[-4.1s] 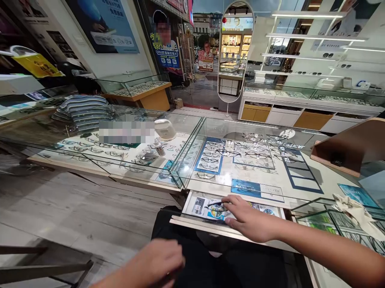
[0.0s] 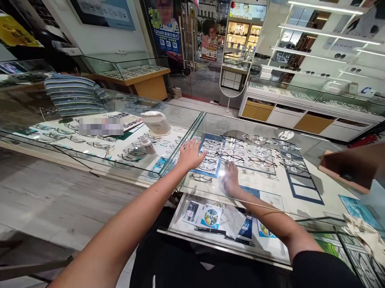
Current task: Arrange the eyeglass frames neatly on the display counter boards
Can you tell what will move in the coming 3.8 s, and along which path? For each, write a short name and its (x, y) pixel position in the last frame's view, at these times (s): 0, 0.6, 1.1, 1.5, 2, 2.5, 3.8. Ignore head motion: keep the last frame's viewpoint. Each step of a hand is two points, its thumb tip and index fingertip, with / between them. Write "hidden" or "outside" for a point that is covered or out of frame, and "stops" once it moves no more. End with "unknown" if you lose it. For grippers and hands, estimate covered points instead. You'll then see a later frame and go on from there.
thin dark-rimmed eyeglasses: (225, 170) (206, 219) (227, 123) (226, 131) (229, 134) stops
left hand: (206, 151)/(200, 142) (206, 152)/(202, 142) (206, 153)/(201, 142) (206, 153)/(202, 143) (206, 153)/(202, 142) (214, 185)/(210, 190) unknown
right hand: (221, 176)/(219, 168) (223, 237)/(211, 220) (229, 130)/(230, 130) (223, 132)/(228, 137) (232, 153)/(232, 147) (279, 211)/(275, 195) (273, 209)/(274, 193)

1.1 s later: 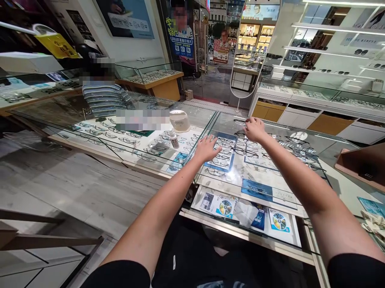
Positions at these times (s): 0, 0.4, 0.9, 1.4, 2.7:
thin dark-rimmed eyeglasses: (241, 121) (239, 129) (243, 131) stops
left hand: (221, 147)/(216, 138) (222, 148)/(217, 139) (221, 148)/(217, 139) (232, 174)/(228, 179) unknown
right hand: (243, 127)/(244, 127) (237, 129)/(241, 134) (247, 148)/(246, 142) (292, 203)/(288, 188) (286, 201)/(287, 187)

